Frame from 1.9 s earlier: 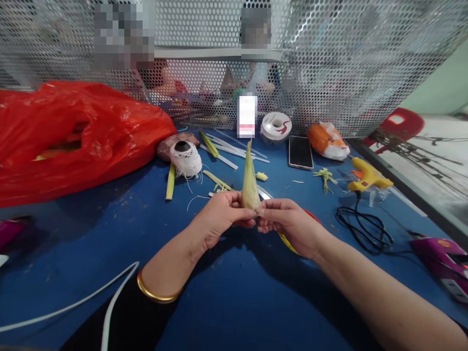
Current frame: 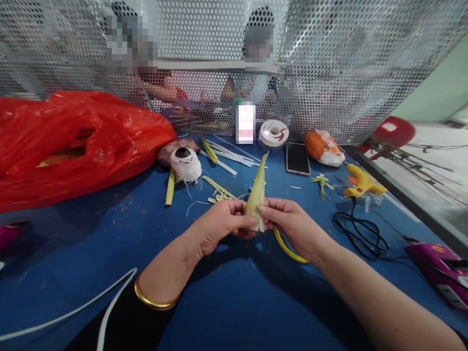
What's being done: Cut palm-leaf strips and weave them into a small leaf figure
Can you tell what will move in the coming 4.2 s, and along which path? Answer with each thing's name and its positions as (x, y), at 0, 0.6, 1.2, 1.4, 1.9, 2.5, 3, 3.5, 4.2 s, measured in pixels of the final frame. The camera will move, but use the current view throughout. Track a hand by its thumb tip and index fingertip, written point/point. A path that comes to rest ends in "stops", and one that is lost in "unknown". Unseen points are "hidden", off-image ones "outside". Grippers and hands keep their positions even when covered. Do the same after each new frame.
tapered yellow-green palm leaf: (257, 197) (257, 201) (256, 196) (257, 193) (254, 204) (255, 199) (252, 213) (249, 211) (247, 224)
left hand: (263, 222)/(258, 216) (265, 217)/(256, 215) (263, 212)/(253, 211) (261, 213)/(251, 211) (262, 210)/(253, 213) (261, 209)/(252, 212) (263, 207)/(254, 213) (262, 208)/(246, 211) (264, 208)/(258, 215)
right hand: (254, 207)/(256, 218) (254, 212)/(250, 223) (254, 217)/(250, 220) (257, 216)/(256, 225) (253, 209)/(254, 221) (255, 209)/(254, 222) (251, 210)/(256, 224) (257, 205)/(257, 223) (254, 207)/(254, 218)

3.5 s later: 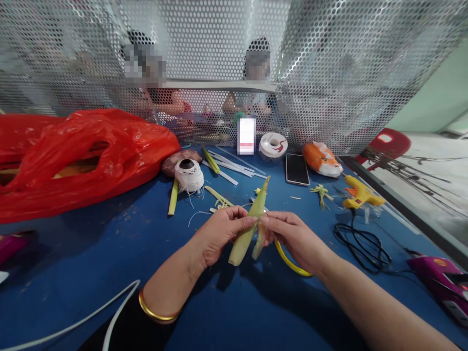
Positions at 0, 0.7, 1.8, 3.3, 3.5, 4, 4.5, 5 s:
tapered yellow-green palm leaf: (251, 222) (250, 235) (248, 224) (247, 227) (247, 223) (253, 209) stops
thin pale palm-leaf strip: hidden hidden (265, 245) (299, 212) (299, 211) stops
left hand: (264, 219)/(248, 222) (266, 220)/(260, 226) (261, 218)/(245, 219) (256, 211)/(249, 217) (255, 207)/(246, 213) (266, 223)/(259, 219) (260, 222)/(255, 218) (259, 227)/(254, 217)
right hand: (259, 216)/(259, 235) (256, 218)/(256, 229) (257, 224)/(260, 233) (300, 190)/(303, 187) (270, 207)/(269, 212) (255, 224)/(259, 229) stops

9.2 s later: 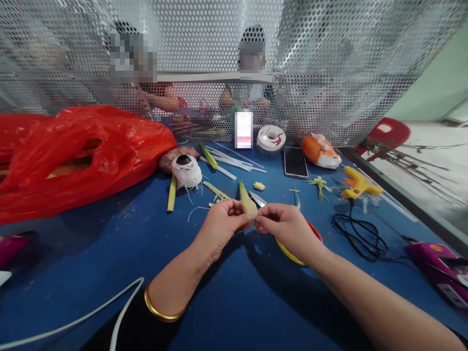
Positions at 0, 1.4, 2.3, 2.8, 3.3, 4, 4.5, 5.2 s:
tapered yellow-green palm leaf: (247, 202) (247, 202) (254, 200) (253, 202) (254, 202) (255, 200) (259, 203) (253, 207)
left hand: (264, 216)/(252, 211) (252, 211)/(249, 206) (261, 220)/(252, 211) (263, 212)/(254, 214) (263, 216)/(254, 216) (262, 218)/(253, 215) (265, 220)/(255, 220) (262, 214)/(253, 215)
right hand: (255, 219)/(254, 223) (257, 216)/(254, 222) (257, 210)/(254, 214) (254, 216)/(259, 225) (253, 223)/(257, 227) (255, 223)/(258, 229) (256, 212)/(254, 215) (251, 223)/(255, 223)

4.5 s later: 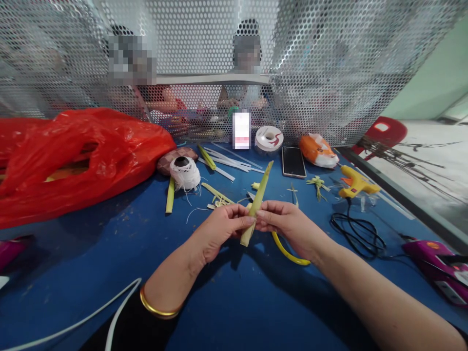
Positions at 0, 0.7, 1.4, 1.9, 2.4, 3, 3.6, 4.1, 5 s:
tapered yellow-green palm leaf: (257, 204) (251, 208) (250, 208) (254, 219) (251, 231) (245, 235) (239, 229) (234, 229) (238, 226)
long yellow-green palm-leaf strip: hidden hidden hidden hidden hidden hidden (287, 251) (297, 258) (298, 202)
left hand: (263, 220)/(253, 220) (259, 215)/(251, 215) (259, 217)/(247, 216) (263, 220)/(256, 223) (262, 218)/(255, 220) (262, 224)/(252, 222) (253, 213)/(246, 215) (248, 210)/(240, 213) (249, 206)/(245, 211)
right hand: (253, 213)/(252, 215) (249, 223)/(253, 223) (257, 223)/(260, 226) (253, 214)/(256, 220) (253, 225)/(254, 228) (257, 228)/(259, 232) (261, 223)/(265, 229) (269, 228)/(273, 235) (295, 189)/(294, 197)

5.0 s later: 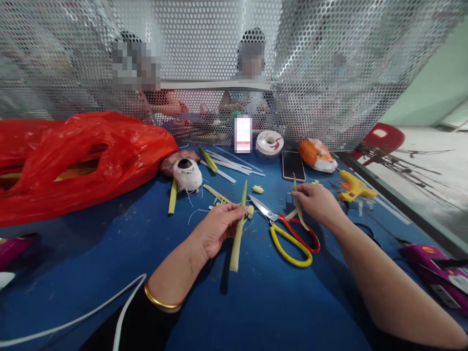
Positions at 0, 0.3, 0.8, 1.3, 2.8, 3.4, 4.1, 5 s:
tapered yellow-green palm leaf: (239, 227) (246, 229) (248, 226) (249, 231) (251, 205) stops
left hand: (250, 208)/(246, 213) (256, 210)/(249, 215) (262, 213)/(248, 216) (264, 216)/(247, 217) (257, 220)/(251, 214) (254, 220)/(252, 218) (249, 227)/(251, 222) (254, 214)/(251, 220)
right hand: (294, 192)/(294, 200) (285, 191)/(284, 192) (246, 228)/(246, 224) (249, 229)/(246, 225) (253, 218)/(255, 221) (254, 221)/(256, 225) (259, 228)/(256, 231) (257, 220)/(256, 228)

